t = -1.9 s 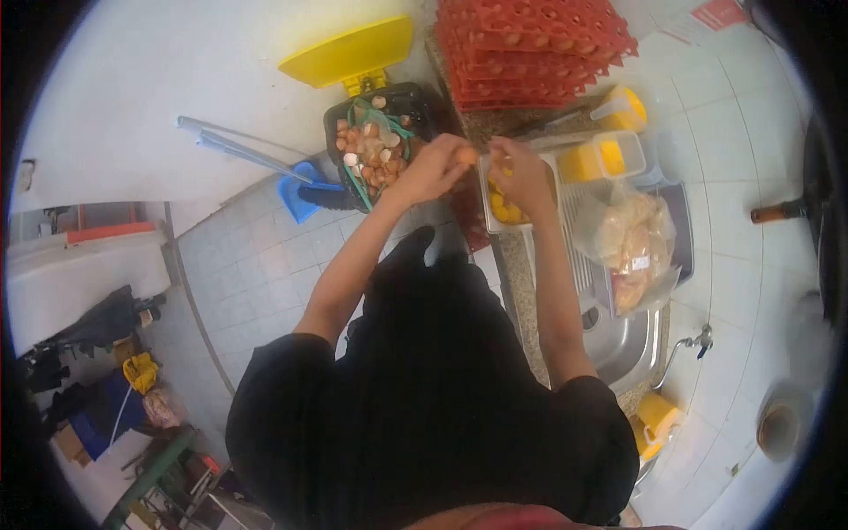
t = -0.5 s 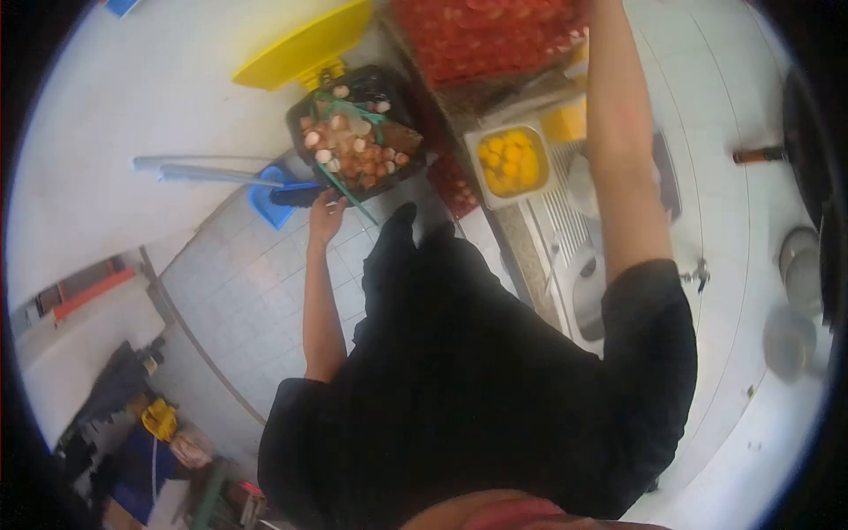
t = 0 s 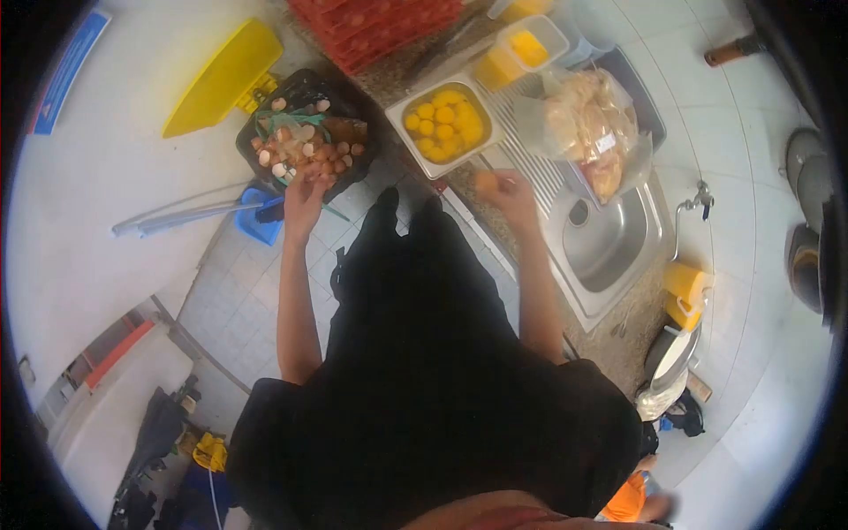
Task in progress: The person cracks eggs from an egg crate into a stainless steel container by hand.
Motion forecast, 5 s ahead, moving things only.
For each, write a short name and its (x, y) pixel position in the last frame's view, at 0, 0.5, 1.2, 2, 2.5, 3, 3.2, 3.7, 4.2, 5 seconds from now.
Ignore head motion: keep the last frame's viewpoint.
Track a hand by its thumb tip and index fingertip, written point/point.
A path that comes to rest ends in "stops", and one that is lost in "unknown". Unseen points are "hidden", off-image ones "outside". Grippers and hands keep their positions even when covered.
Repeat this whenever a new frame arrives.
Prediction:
brown egg: (486, 183) (488, 175) (463, 114) (272, 162) hidden hidden hidden hidden hidden hidden
brown egg: hidden hidden hidden hidden hidden hidden (517, 124) (490, 180) (474, 116) (434, 113)
left hand: (326, 177)/(321, 167) (452, 155)/(454, 134) (461, 124)/(476, 104) (303, 164)/(290, 142) (312, 242)/(297, 233) (300, 218)/(291, 207) (321, 199)/(314, 186) (439, 154)/(441, 132) (470, 123)/(474, 106) (421, 133)/(423, 104)
right hand: (481, 184)/(491, 172) (483, 177)/(493, 168) (472, 112)/(465, 105) (303, 130)/(308, 112) outside outside (509, 136)/(519, 114) (482, 182)/(498, 173) (478, 124)/(478, 105) (440, 126)/(437, 108)

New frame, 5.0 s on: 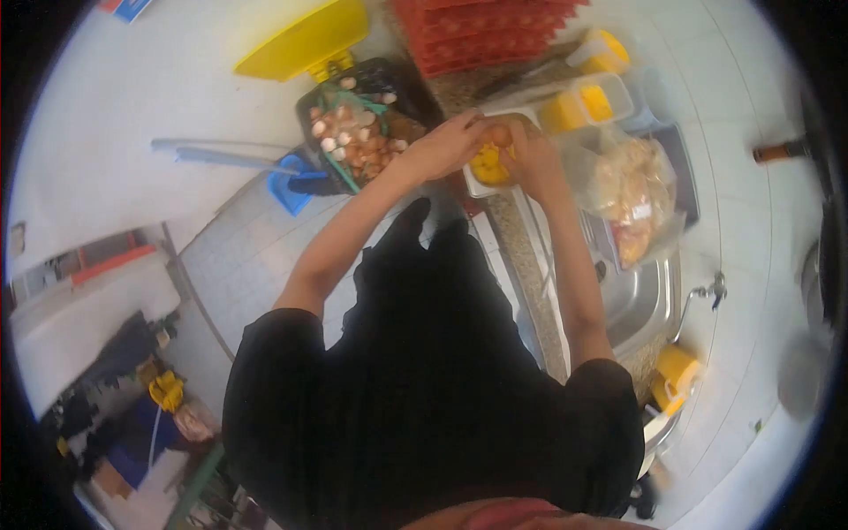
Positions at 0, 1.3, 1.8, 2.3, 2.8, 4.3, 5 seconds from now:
brown egg: hidden hidden (525, 211) (539, 176) (522, 142) (453, 132) hidden
left hand: (480, 149)/(490, 123) (352, 199)/(344, 188) (452, 171)/(454, 153) (535, 183)/(550, 166) (517, 154)/(527, 129) (445, 147)/(455, 118) unknown
right hand: (499, 149)/(501, 131) outside (514, 212)/(535, 211) (550, 181)/(541, 168) (520, 153)/(523, 135) (465, 150)/(466, 125) unknown

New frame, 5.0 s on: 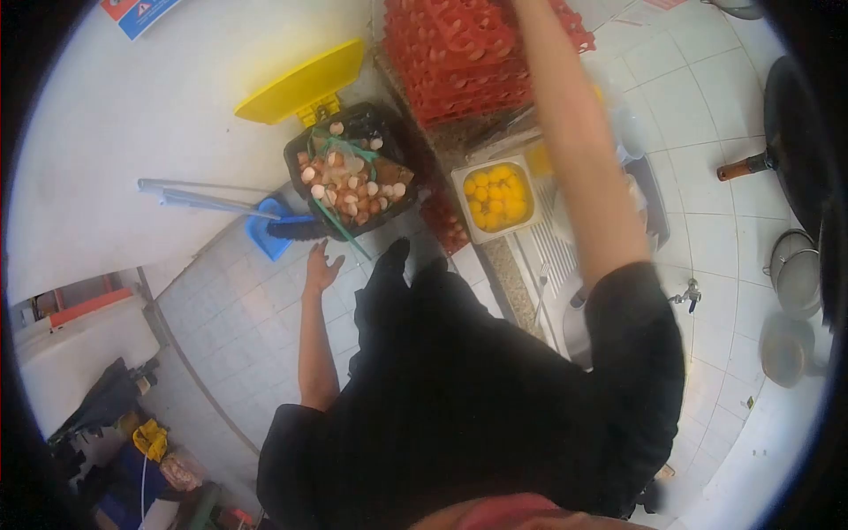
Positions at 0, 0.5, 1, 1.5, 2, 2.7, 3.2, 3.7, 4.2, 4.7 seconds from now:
brown egg: hidden hidden (516, 257) (534, 219) (515, 194) (454, 191) hidden hidden hidden hidden
brown egg: hidden hidden hidden hidden hidden hidden hidden hidden (517, 257) (533, 243)

